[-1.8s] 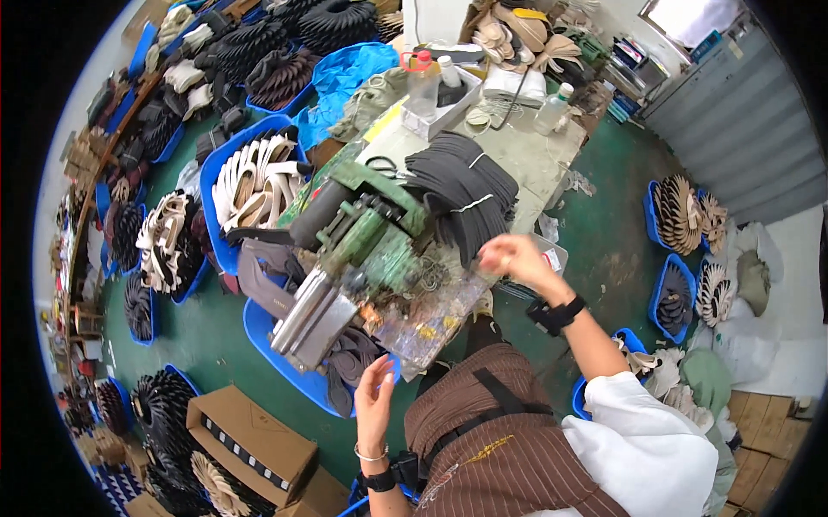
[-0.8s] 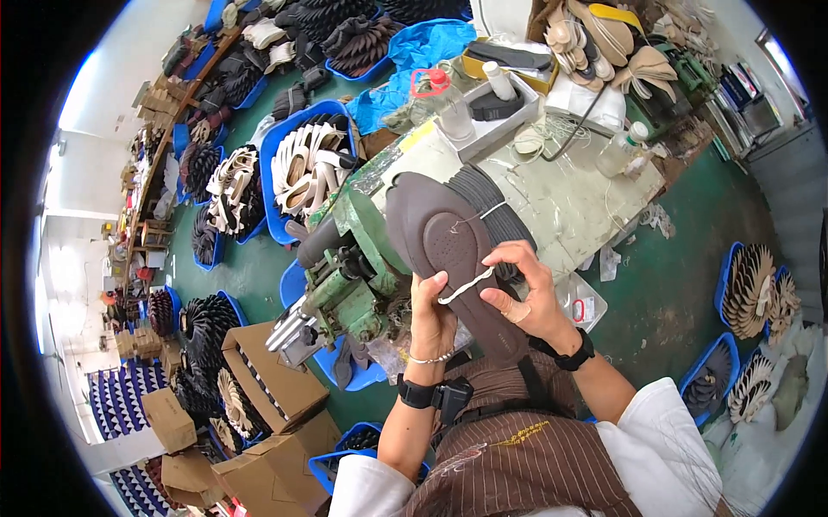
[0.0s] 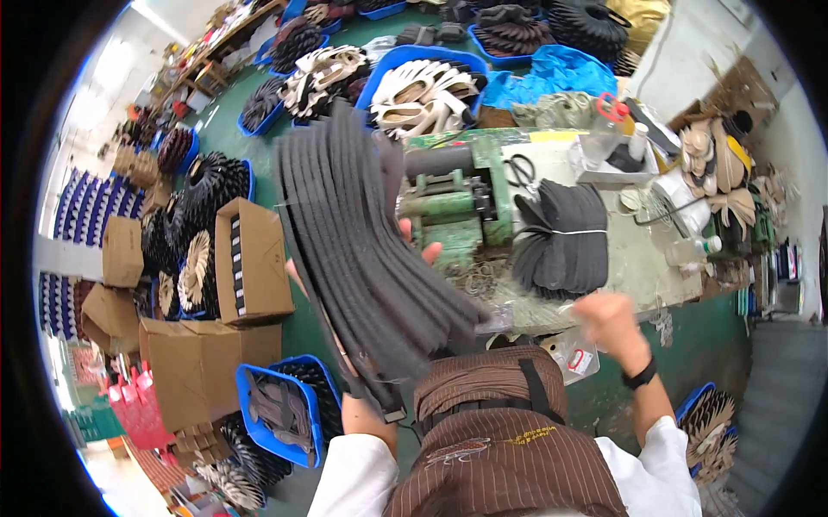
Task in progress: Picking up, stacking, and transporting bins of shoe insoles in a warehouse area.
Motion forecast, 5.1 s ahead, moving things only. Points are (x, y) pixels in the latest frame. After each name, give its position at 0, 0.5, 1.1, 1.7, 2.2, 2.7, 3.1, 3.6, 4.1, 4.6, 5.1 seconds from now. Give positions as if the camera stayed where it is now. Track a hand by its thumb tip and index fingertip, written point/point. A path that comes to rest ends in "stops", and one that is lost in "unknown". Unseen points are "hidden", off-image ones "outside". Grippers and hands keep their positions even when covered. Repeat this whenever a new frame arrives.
stack of brown-grey insoles: (362, 252) (277, 276) (267, 287) (237, 316) (250, 307) (267, 303) (270, 281) (298, 286) (269, 293) (286, 296) (277, 294)
left hand: (301, 272)/(374, 214) (309, 332)/(276, 285) (280, 322)/(267, 302) (247, 315)/(243, 301) (261, 310)/(256, 293) (280, 311)/(278, 285) (291, 317)/(289, 288) (308, 320)/(313, 295) (282, 319)/(297, 297) (305, 329)/(310, 303) (307, 324)/(312, 298)
right hand: (584, 315)/(580, 310) (318, 347)/(341, 301) (314, 330)/(327, 314) (398, 273)/(418, 258) (386, 272)/(400, 260) (389, 299)/(394, 291) (288, 325)/(309, 289) (335, 317)/(348, 296) (376, 299)/(393, 273) (371, 300)/(375, 286) (355, 305)/(363, 292)

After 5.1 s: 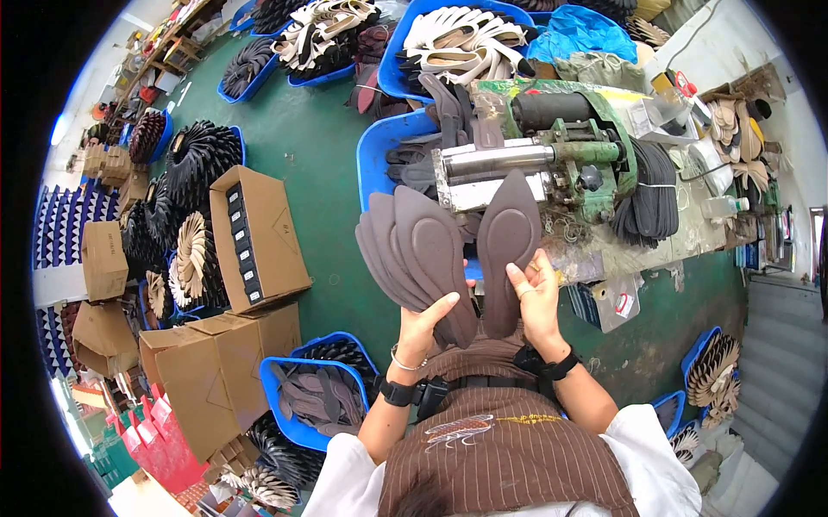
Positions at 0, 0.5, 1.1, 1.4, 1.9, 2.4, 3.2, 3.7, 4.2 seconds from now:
stack of brown-grey insoles: (417, 262) (406, 281) (355, 320) (378, 309) (551, 269) (715, 278) (718, 218) (667, 174) (626, 181)
tied bundle of dark grey insoles: (648, 193) (648, 193) (648, 193) (648, 193) (648, 193) (648, 193) (652, 197) (628, 192) (662, 198)
left hand: (457, 298)/(444, 263) (444, 306)/(443, 269) (385, 326)/(376, 297) (412, 328)/(402, 296) (542, 323)/(541, 290) (670, 253)/(672, 237) (651, 197)/(648, 188) (634, 177)/(630, 167) (667, 135)/(665, 141)
right hand: (510, 264)/(514, 249) (544, 222)/(536, 222) (460, 176)/(449, 179) (521, 197)/(509, 199) (561, 336)/(556, 295) (713, 290)/(707, 279) (720, 233)/(710, 222) (674, 193)/(662, 177) (630, 190)/(631, 175)

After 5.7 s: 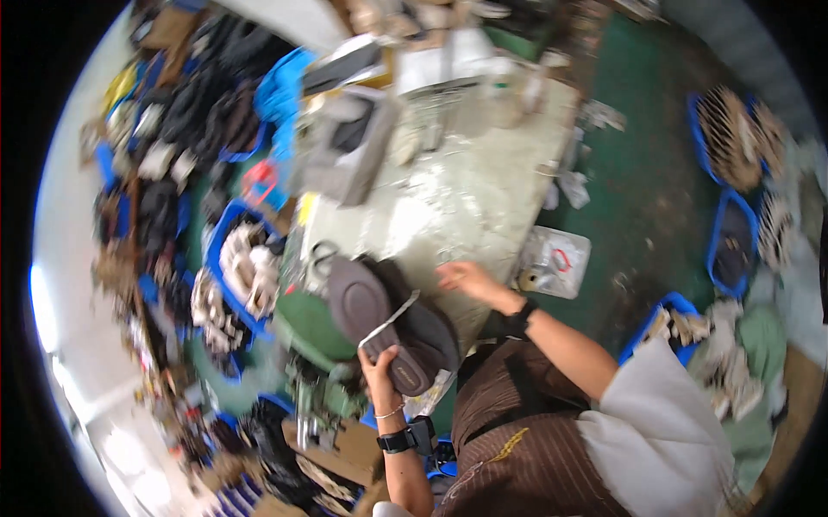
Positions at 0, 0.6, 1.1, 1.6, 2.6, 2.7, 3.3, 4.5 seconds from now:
tied bundle of dark grey insoles: (395, 323) (412, 485) outside (247, 482) hidden hidden hidden hidden
left hand: (393, 352)/(376, 337) outside/(436, 497) outside outside (366, 497)/(353, 487) (364, 494)/(351, 484) (324, 416)/(302, 401) (309, 383)/(305, 377)
right hand: (442, 269)/(437, 271) (459, 486)/(424, 450) outside/(475, 515) (257, 465)/(264, 473) (397, 371)/(399, 359) (400, 366)/(402, 354) (412, 369)/(419, 348) (305, 332)/(303, 309)

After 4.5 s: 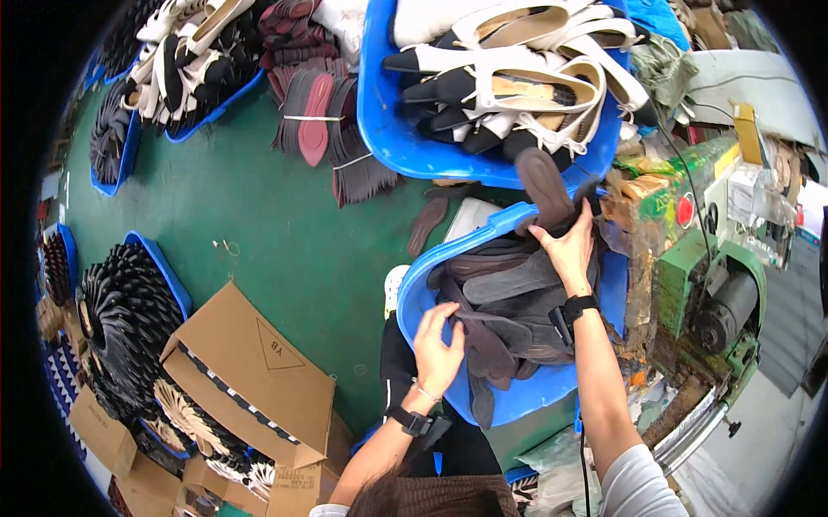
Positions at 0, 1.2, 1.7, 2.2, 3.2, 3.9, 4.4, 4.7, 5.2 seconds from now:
blue plastic bin of insoles: (511, 310) (511, 310) (511, 310) (511, 310) (511, 310) (511, 310) (497, 320) (477, 355) (363, 412)
few loose brown insoles: (428, 220) (428, 220) (428, 220) (425, 225) (372, 234) hidden hidden hidden hidden
left hand: (459, 325)/(455, 309) (381, 400)/(374, 382) (319, 387)/(313, 367) (317, 362)/(316, 347) (304, 364)/(303, 349) (428, 254)/(430, 229) (458, 226)/(449, 198) (394, 243)/(393, 229) (170, 30)/outside
right hand: (535, 227)/(588, 200) (488, 360)/(481, 340) (395, 214)/(410, 226) (446, 222)/(447, 227) (359, 229)/(369, 230) (534, 415)/(544, 420) (535, 388)/(537, 387) (517, 426)/(520, 426) (407, 514)/(418, 497)

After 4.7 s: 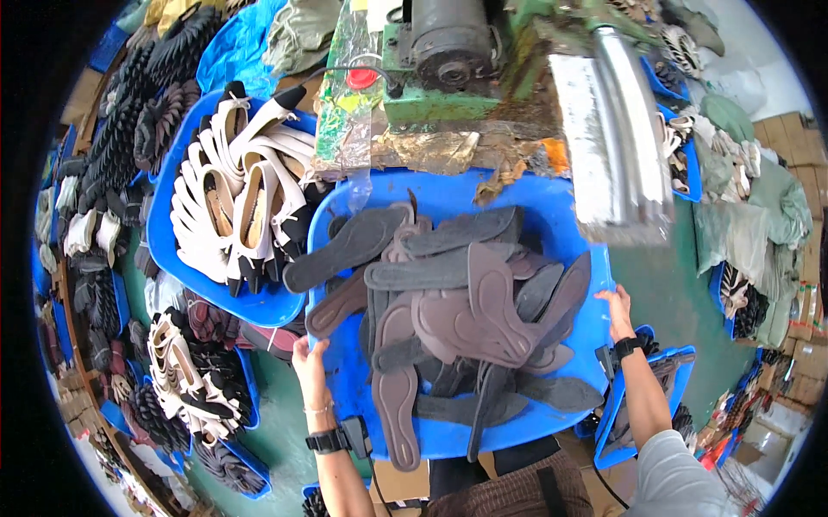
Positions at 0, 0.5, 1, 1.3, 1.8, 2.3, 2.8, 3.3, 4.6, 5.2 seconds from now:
blue plastic bin of insoles: (455, 317) (377, 436) outside (507, 471) (636, 434) (649, 421) (571, 304) (663, 190) (763, 265) (772, 294)
blue plastic bin of insoles: hidden (648, 408) (648, 408) (648, 408) (648, 408) (648, 408) (648, 408) (655, 403) (757, 403) (772, 407)
left hand: (322, 341)/(317, 336) (168, 397)/(162, 381) (328, 394)/(334, 338) (670, 449)/(660, 413) (717, 332)/(716, 312) (725, 306)/(724, 281) (708, 184)/(708, 177) (758, 148)/(755, 142) (797, 220)/(799, 217) (802, 255)/(804, 249)
right hand: (603, 293)/(610, 287) (538, 475)/(541, 453) outside (636, 487)/(639, 476) (645, 460)/(637, 454) (618, 483)/(611, 478) (595, 437)/(573, 432) (597, 411)/(591, 407) (726, 415)/(722, 416) (750, 419)/(747, 421)

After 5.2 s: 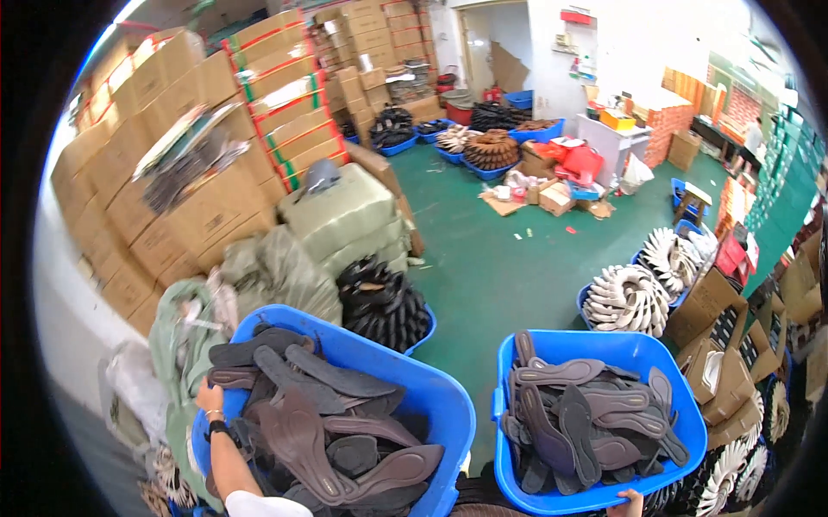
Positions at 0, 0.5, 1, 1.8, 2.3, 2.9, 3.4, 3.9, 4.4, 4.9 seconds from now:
blue plastic bin of insoles: (334, 427) (389, 314) (419, 227) (411, 154) (387, 151) (373, 159) (359, 145) (320, 142) (292, 139) (276, 135)
blue plastic bin of insoles: (595, 420) (585, 154) (543, 97) (472, 72) (435, 72) (383, 85) (346, 94) (319, 95) (306, 92) (300, 93)
left hand: (214, 387)/(203, 375) (292, 269)/(281, 262) (342, 182)/(333, 178) (361, 137)/(353, 135) (341, 134)/(331, 133) (350, 137)/(341, 139) (345, 117)/(339, 120) (293, 132)/(287, 135) (263, 128)/(258, 130) (258, 122)/(254, 123)
right hand: (622, 493)/(626, 489) (637, 325)/(641, 327) (611, 212)/(612, 213) (525, 124)/(526, 124) (469, 108)/(471, 108) (409, 102)/(410, 102) (367, 103)/(367, 103) (336, 110)/(337, 109) (324, 108)/(324, 109) (313, 106)/(313, 107)

